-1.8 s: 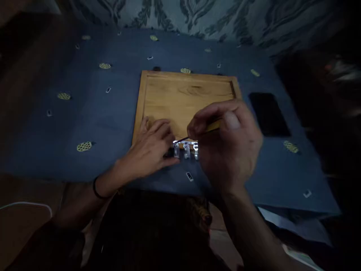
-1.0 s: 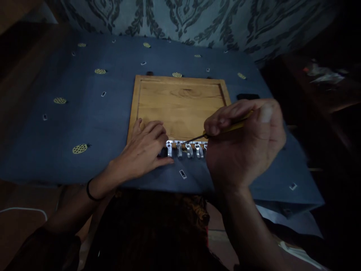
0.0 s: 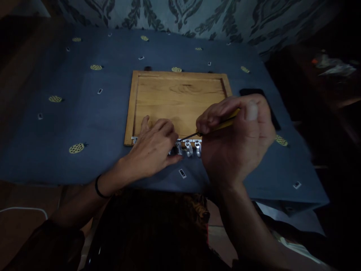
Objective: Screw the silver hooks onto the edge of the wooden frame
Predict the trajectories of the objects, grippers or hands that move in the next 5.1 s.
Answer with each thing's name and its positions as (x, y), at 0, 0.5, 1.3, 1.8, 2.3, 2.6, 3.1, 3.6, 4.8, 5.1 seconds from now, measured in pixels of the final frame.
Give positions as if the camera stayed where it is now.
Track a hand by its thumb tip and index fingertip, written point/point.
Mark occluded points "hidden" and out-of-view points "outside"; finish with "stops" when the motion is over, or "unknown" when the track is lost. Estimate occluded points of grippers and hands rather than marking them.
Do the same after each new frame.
yellow and black screwdriver: (213, 128) (202, 129) (196, 124) (193, 127) (196, 126) (197, 127) (248, 127) (242, 128) (222, 127) (219, 129)
left hand: (179, 155)/(173, 145) (179, 154)/(174, 145) (179, 156)/(174, 145) (178, 155)/(175, 144) (179, 156)/(174, 144) (178, 156)/(173, 144) (178, 157)/(170, 144) (189, 156)/(182, 142) stops
right hand: (242, 94)/(223, 123) (222, 103)/(208, 125) (214, 96)/(195, 131) (210, 94)/(208, 127) (205, 93)/(214, 127) (206, 92)/(208, 125) (290, 89)/(274, 125) (281, 91)/(261, 129) (236, 104)/(226, 138) (243, 90)/(239, 131)

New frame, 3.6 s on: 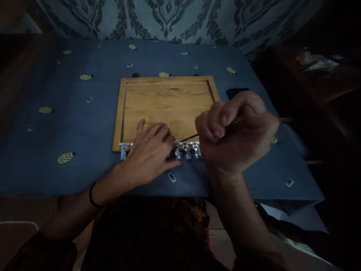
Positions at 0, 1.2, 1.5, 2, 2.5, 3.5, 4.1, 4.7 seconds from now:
yellow and black screwdriver: (213, 130) (191, 130) (189, 132) (188, 132) (192, 128) (209, 124) (196, 130) (188, 132)
right hand: (239, 94)/(231, 130) (200, 108)/(198, 141) (198, 96)/(210, 134) (209, 76)/(212, 127) (222, 94)/(199, 124) (275, 72)/(227, 116) (217, 102)/(202, 128) (207, 112)/(196, 128)

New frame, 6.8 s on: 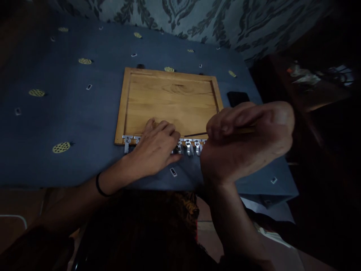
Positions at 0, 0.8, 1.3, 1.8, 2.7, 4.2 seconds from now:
yellow and black screwdriver: (221, 132) (237, 134) (261, 146) (281, 156) (256, 139) (228, 125)
left hand: (179, 154)/(173, 143) (181, 153)/(172, 144) (178, 158)/(171, 143) (190, 158)/(181, 144) (187, 153)/(181, 144) (189, 154)/(182, 142)
right hand: (254, 111)/(238, 134) (278, 109)/(262, 132) (304, 127)/(294, 148) (339, 137)/(316, 164) (294, 113)/(278, 138) (269, 103)/(232, 118)

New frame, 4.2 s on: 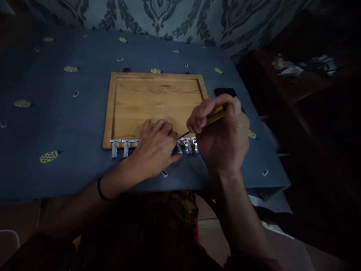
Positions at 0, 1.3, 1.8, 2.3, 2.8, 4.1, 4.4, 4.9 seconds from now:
yellow and black screwdriver: (202, 123) (196, 128) (196, 127) (231, 134) (234, 136) (198, 130) (213, 132) (251, 142)
right hand: (232, 99)/(206, 115) (210, 104)/(200, 130) (205, 104)/(202, 130) (269, 111)/(249, 139) (267, 115)/(252, 140) (207, 95)/(208, 132) (245, 94)/(230, 137) (300, 109)/(279, 150)

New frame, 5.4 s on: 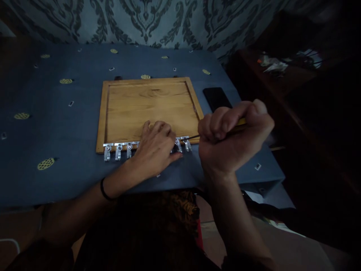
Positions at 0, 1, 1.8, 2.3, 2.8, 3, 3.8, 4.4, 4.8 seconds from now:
yellow and black screwdriver: (214, 132) (201, 126) (228, 130) (224, 130) (216, 128) (213, 128) (212, 128) (231, 127) (222, 124)
left hand: (180, 154)/(172, 142) (179, 151)/(172, 142) (180, 153)/(171, 140) (188, 153)/(179, 139) (186, 151)/(179, 141) (186, 151)/(179, 141) (187, 149)/(179, 140) (185, 139)/(174, 128) (91, 150)/(93, 146)
right hand: (247, 93)/(234, 134) (222, 88)/(213, 125) (276, 88)/(253, 132) (267, 90)/(242, 130) (251, 92)/(232, 127) (241, 93)/(226, 127) (262, 84)/(222, 125) (305, 80)/(249, 131) (270, 95)/(258, 107)

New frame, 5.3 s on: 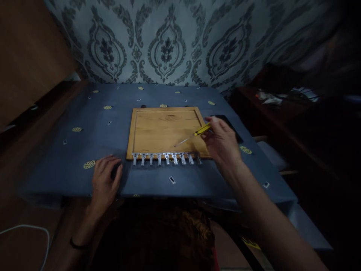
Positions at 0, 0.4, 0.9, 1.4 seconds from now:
yellow and black screwdriver: (195, 135) (179, 129) (177, 123) (177, 123)
right hand: (208, 115)/(207, 120) (196, 116)/(192, 117) (212, 121)/(214, 119) (219, 136)/(238, 128)

